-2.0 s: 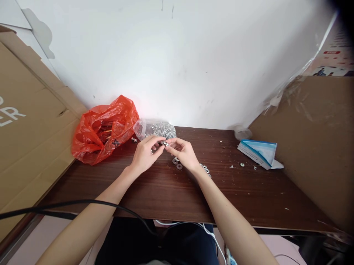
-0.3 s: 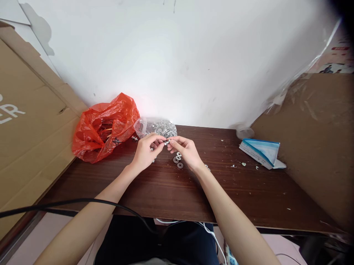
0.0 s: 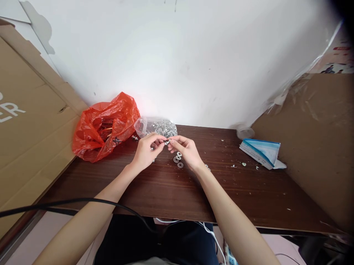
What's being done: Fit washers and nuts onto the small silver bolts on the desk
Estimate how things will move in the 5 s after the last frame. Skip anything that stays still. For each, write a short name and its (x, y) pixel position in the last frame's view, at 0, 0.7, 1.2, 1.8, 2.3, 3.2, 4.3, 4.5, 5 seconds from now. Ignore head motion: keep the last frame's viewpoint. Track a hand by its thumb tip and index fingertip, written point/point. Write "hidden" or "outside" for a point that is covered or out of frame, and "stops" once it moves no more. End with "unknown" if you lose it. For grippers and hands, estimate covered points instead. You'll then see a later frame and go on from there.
small silver bolt with washer and nut: (167, 143) (169, 148) (170, 150) (169, 150) (171, 146) (170, 147) (169, 144) stops
left hand: (164, 143)/(167, 141) (164, 148)/(166, 150) (163, 151)/(163, 154) (162, 151)/(165, 153) (160, 145)/(159, 148) (168, 147)/(172, 147) (167, 143)/(168, 141) (168, 146)/(168, 143) (169, 147)/(169, 142)
right hand: (170, 140)/(168, 140) (167, 150)/(170, 149) (168, 151)/(170, 151) (167, 150)/(169, 153) (167, 147)/(171, 148) (167, 150)/(167, 149) (171, 143)/(172, 142) stops

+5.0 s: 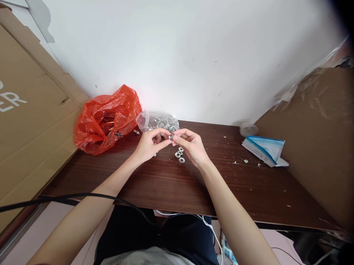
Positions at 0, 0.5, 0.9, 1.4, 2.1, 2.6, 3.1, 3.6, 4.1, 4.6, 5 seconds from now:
right hand: (174, 138)/(174, 134) (171, 141)/(172, 134) (169, 141)/(170, 136) (170, 137)/(168, 141) (174, 132)/(174, 149) (172, 135)/(172, 143) (168, 141)/(169, 137) (166, 142)/(168, 142) (168, 142)/(171, 148) (169, 138)/(168, 142) (171, 135)/(172, 147)

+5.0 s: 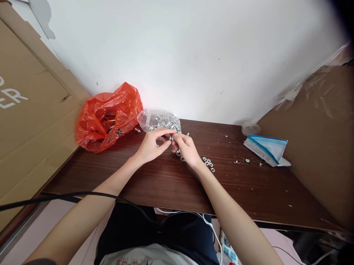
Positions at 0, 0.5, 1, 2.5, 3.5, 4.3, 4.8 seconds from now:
small silver bolt with washer and nut: (171, 138) (171, 138) (169, 138) (164, 139) (167, 139) (170, 135) (171, 135)
left hand: (170, 141)/(177, 132) (172, 141)/(175, 135) (168, 141)/(174, 134) (165, 139)/(166, 139) (167, 141)/(169, 142) (165, 137)/(170, 133) (168, 138)/(170, 133)
right hand: (173, 134)/(174, 145) (173, 132)/(174, 147) (167, 139)/(169, 143) (168, 137)/(167, 139) (170, 138)/(174, 149) (171, 137)/(169, 134) (171, 137)/(170, 133)

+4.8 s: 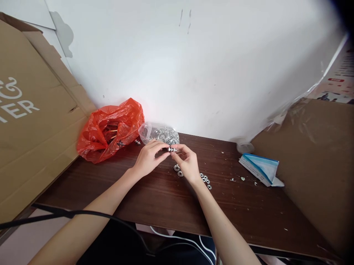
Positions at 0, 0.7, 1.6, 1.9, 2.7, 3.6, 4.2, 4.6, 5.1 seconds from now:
left hand: (168, 153)/(170, 148) (166, 151)/(169, 149) (168, 152)/(169, 151) (169, 153)/(170, 152) (169, 152)/(170, 151) (171, 156)/(174, 149) (173, 158)/(171, 155) (171, 158)/(175, 152) (169, 156)/(172, 154)
right hand: (171, 152)/(171, 148) (168, 153)/(169, 149) (171, 150)/(169, 154) (175, 147)/(172, 157) (174, 147)/(170, 156) (175, 146)/(174, 163) (175, 146)/(176, 163) (174, 148)/(176, 164) (173, 148)/(174, 161)

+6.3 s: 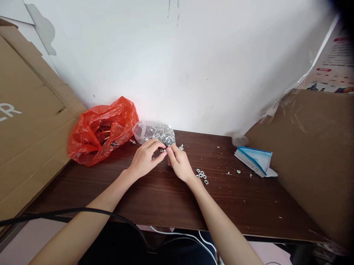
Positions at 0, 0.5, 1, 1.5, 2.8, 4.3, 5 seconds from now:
left hand: (165, 153)/(165, 149) (165, 153)/(166, 151) (165, 153)/(164, 152) (163, 151)/(166, 151) (162, 150)/(169, 143) (163, 151)/(164, 150) (158, 145)/(159, 149)
right hand: (168, 148)/(169, 157) (167, 148)/(170, 159) (167, 149)/(170, 158) (167, 148)/(170, 158) (174, 147)/(176, 159) (165, 152)/(164, 152) (163, 157)/(163, 159)

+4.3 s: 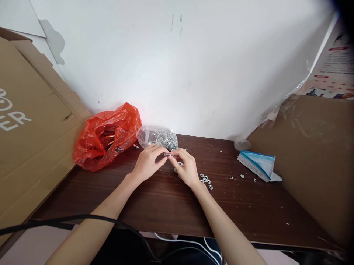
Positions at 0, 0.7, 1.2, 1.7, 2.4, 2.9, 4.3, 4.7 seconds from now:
left hand: (167, 156)/(169, 155) (162, 149)/(164, 154) (161, 146)/(163, 146) (161, 147)/(164, 145) (159, 145)/(163, 146) (156, 156)/(163, 154) (165, 163)/(166, 164) (164, 162)/(165, 162)
right hand: (170, 156)/(168, 156) (167, 162)/(167, 164) (167, 163)/(165, 158) (171, 164)/(161, 167) (189, 157)/(182, 155) (182, 170)/(176, 167) (173, 159)/(171, 160) (168, 161)/(165, 164)

